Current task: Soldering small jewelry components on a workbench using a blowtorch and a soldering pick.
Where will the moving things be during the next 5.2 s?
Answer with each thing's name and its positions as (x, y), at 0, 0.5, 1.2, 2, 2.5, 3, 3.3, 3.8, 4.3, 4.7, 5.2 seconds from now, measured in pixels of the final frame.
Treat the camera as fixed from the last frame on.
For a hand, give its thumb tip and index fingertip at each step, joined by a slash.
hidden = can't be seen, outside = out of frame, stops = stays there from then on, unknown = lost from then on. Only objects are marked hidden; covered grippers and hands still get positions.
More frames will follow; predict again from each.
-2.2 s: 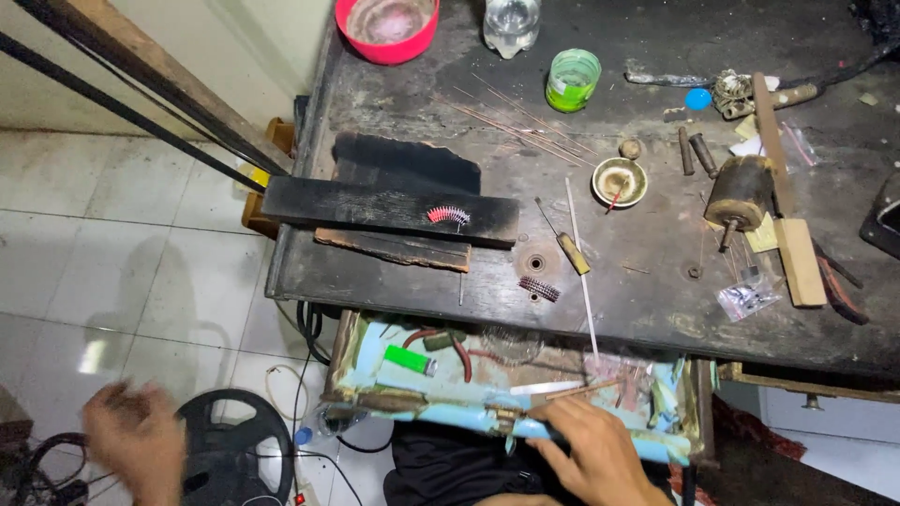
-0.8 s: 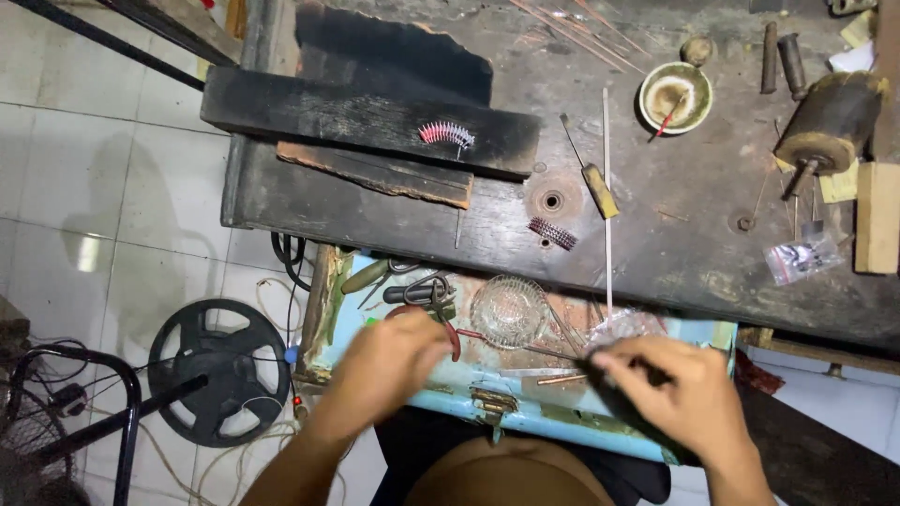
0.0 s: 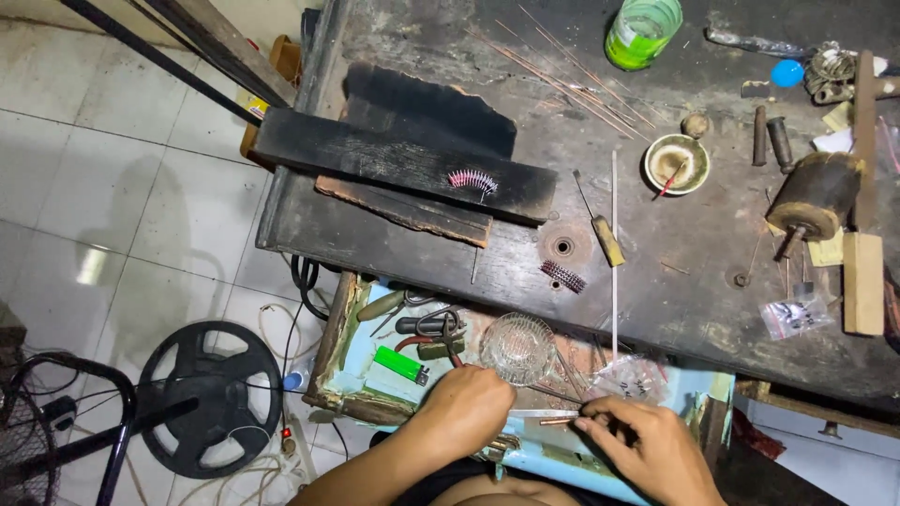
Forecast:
metal tweezers: (540, 413) (540, 413) (529, 422) (481, 301) (434, 183) (438, 198) (451, 192) (446, 199) (449, 194) stops
left hand: (479, 400)/(487, 418) (486, 404)/(488, 420) (497, 422)/(495, 405) (452, 290)/(456, 274) (434, 247)/(440, 223) (439, 251)/(440, 244) (454, 248)/(448, 248) (449, 244)/(444, 245) (440, 243)/(435, 241) (441, 234)/(436, 230) (442, 233)/(438, 228)
right hand: (581, 425)/(584, 417) (580, 429)/(581, 418) (567, 443)/(568, 408) (599, 316)/(612, 304) (658, 293)/(663, 289) (653, 284)/(658, 283) stops

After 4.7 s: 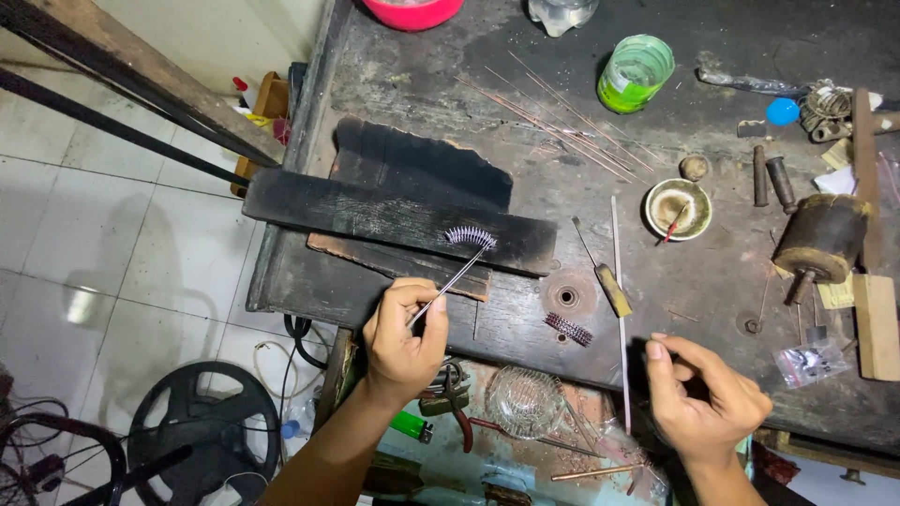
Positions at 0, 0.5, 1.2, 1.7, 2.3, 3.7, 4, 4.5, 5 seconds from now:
metal tweezers: (447, 287) (449, 285) (449, 284) (450, 283) (451, 284) (473, 435) stops
left hand: (439, 300)/(433, 294) (440, 298)/(435, 292) (439, 297)/(435, 291) (440, 298)/(436, 291) (440, 298)/(436, 292) (464, 475)/(468, 469) (488, 469)/(457, 458) unknown
right hand: (661, 339)/(665, 338) (661, 338)/(665, 339) (660, 337)/(665, 337) (661, 338)/(665, 337) (661, 338)/(665, 338) (670, 354)/(675, 351) (619, 447)/(617, 444) (494, 497)/(499, 491) (495, 492)/(502, 483)

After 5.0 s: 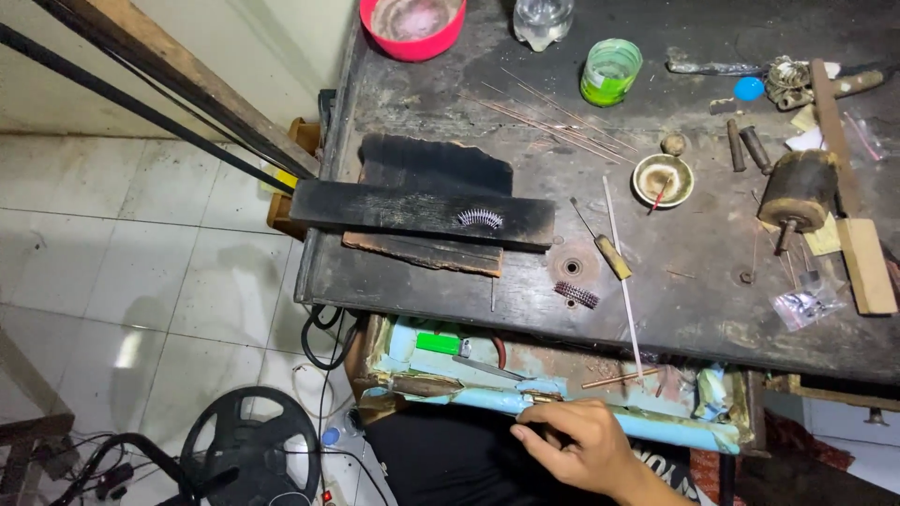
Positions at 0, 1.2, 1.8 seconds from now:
blowtorch with black hose: hidden (148, 228) (296, 413)
right hand: (515, 430)/(522, 424) (524, 457)/(526, 439) (428, 465)/(420, 456)

